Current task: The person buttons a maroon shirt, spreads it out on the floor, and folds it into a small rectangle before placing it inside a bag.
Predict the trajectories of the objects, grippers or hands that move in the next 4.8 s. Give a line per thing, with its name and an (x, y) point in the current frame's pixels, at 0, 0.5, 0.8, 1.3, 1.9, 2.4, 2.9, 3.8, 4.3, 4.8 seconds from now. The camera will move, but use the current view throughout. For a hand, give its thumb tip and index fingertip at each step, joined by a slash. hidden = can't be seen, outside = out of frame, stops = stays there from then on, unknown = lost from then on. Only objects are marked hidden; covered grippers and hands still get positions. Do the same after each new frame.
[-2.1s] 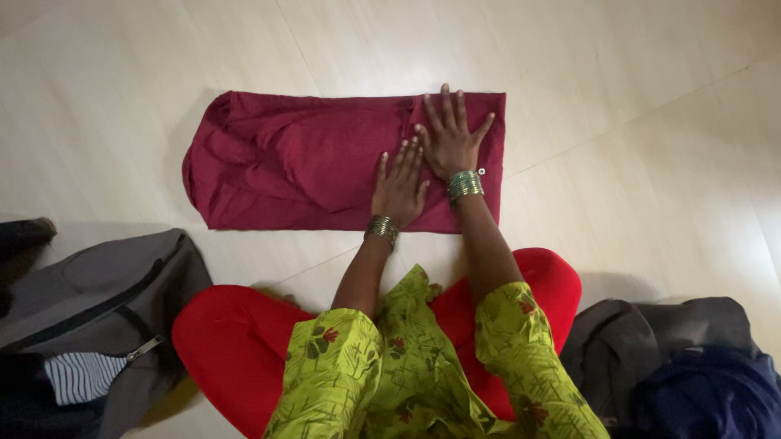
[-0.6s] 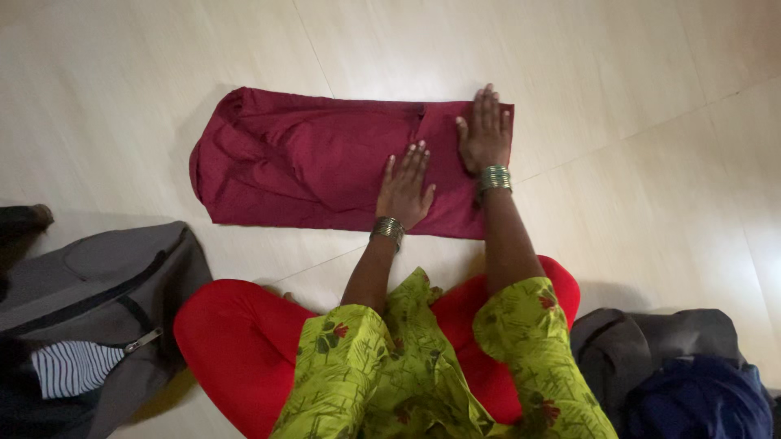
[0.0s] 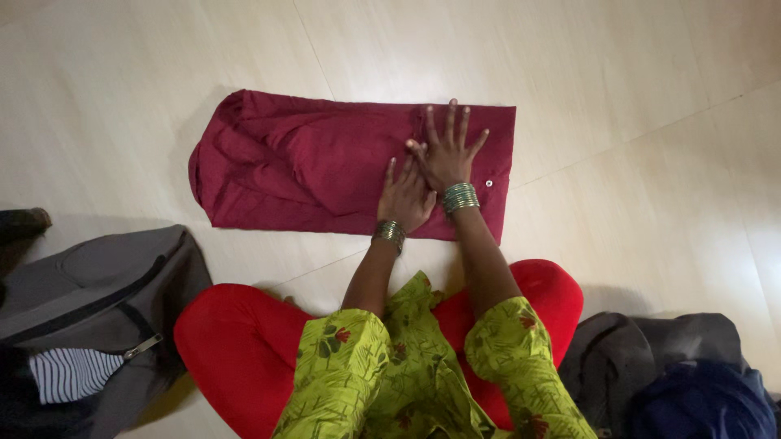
maroon shirt: (351, 167) (351, 167) (351, 167) (351, 164) (321, 163) (322, 161) (365, 174) stops
left hand: (434, 190)/(427, 158) (435, 191)/(428, 156) (428, 189)/(425, 156) (422, 198)/(420, 169) (393, 228)/(396, 216) (397, 237)/(399, 218) (393, 233)/(413, 233) (416, 230)/(368, 202) (428, 237)/(371, 201) (428, 237)/(366, 201)
right hand: (409, 143)/(433, 106) (417, 176)/(440, 144) (434, 192)/(462, 165) (481, 180)/(515, 173) (328, 175)/(355, 135) (394, 160)/(415, 142) (383, 207)/(404, 176) (389, 197)/(380, 171) (386, 164)/(379, 137) (431, 172)/(445, 142)

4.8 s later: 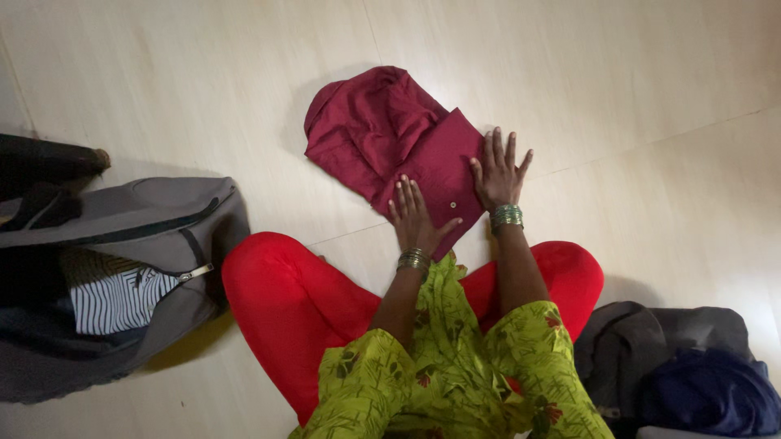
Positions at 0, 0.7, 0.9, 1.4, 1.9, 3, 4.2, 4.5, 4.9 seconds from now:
maroon shirt: (405, 156) (408, 153) (407, 154) (416, 170) (426, 170) (418, 136) (404, 129) stops
left hand: (462, 220)/(408, 180) (446, 235)/(395, 183) (445, 234)/(397, 183) (412, 209)/(402, 187) (389, 204)/(400, 181) (378, 188)/(378, 179) (352, 153)/(351, 161) (385, 141)/(379, 109) (400, 134)/(391, 107)
right hand: (472, 160)/(487, 133) (446, 174)/(451, 147) (479, 163)/(492, 141) (501, 193)/(507, 198) (508, 193)/(499, 161) (484, 162)/(479, 153) (459, 138)/(476, 133) (425, 128)/(434, 106) (404, 136)/(405, 102)

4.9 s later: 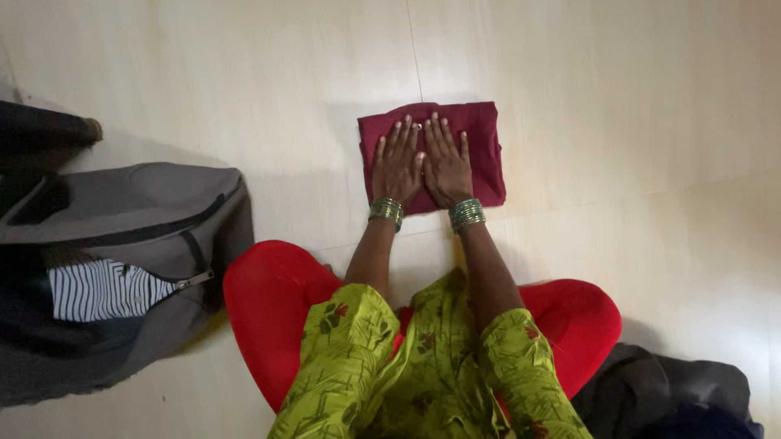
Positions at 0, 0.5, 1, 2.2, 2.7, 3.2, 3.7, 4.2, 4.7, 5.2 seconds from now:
left hand: (421, 153)/(414, 124) (421, 153)/(407, 122) (419, 161)/(376, 130) (425, 179)/(413, 146) (419, 173)/(409, 139) (424, 181)/(413, 146) (420, 180)/(409, 144) (419, 182)/(409, 147) (417, 194)/(401, 166) (391, 126)/(359, 103)
right hand: (425, 157)/(430, 122) (444, 139)/(453, 103) (486, 154)/(506, 125) (429, 125)/(433, 99) (436, 185)/(444, 157) (437, 119)/(452, 91) (443, 183)/(456, 155) (426, 178)/(441, 153) (418, 138)/(434, 108) (443, 134)/(469, 105)

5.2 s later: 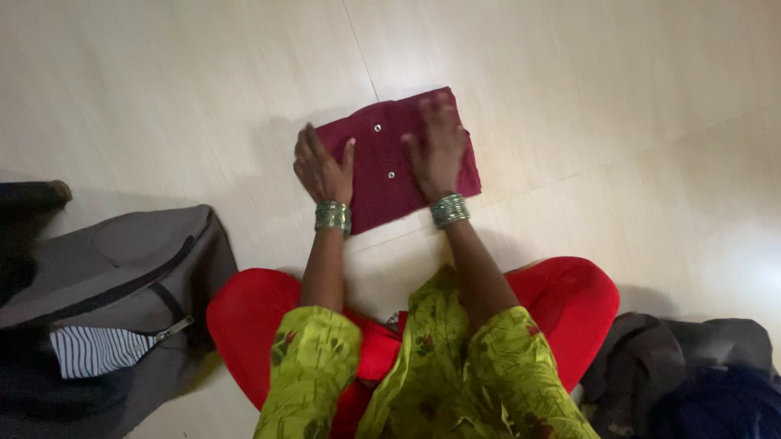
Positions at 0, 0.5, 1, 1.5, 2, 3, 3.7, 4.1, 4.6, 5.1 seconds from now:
maroon shirt: (397, 159) (400, 173) (410, 174) (412, 172) (408, 181) (412, 175) (411, 173) (407, 180) (414, 191) (248, 279)
left hand: (352, 140)/(314, 123) (359, 178)/(349, 160) (352, 191)/(360, 183) (368, 187)/(349, 186) (402, 146)/(393, 121) (436, 184)/(428, 183) (401, 215)/(362, 220) (407, 223)/(370, 234) (395, 217)/(363, 211) (191, 343)/(148, 307)
right hand: (405, 139)/(425, 104) (439, 172)/(446, 152) (455, 207)/(448, 197) (460, 183)/(469, 165) (381, 275)/(372, 251) (455, 181)/(461, 176) (432, 183)/(437, 178) (447, 140)/(465, 122) (447, 180)/(458, 169) (316, 261)/(309, 232)

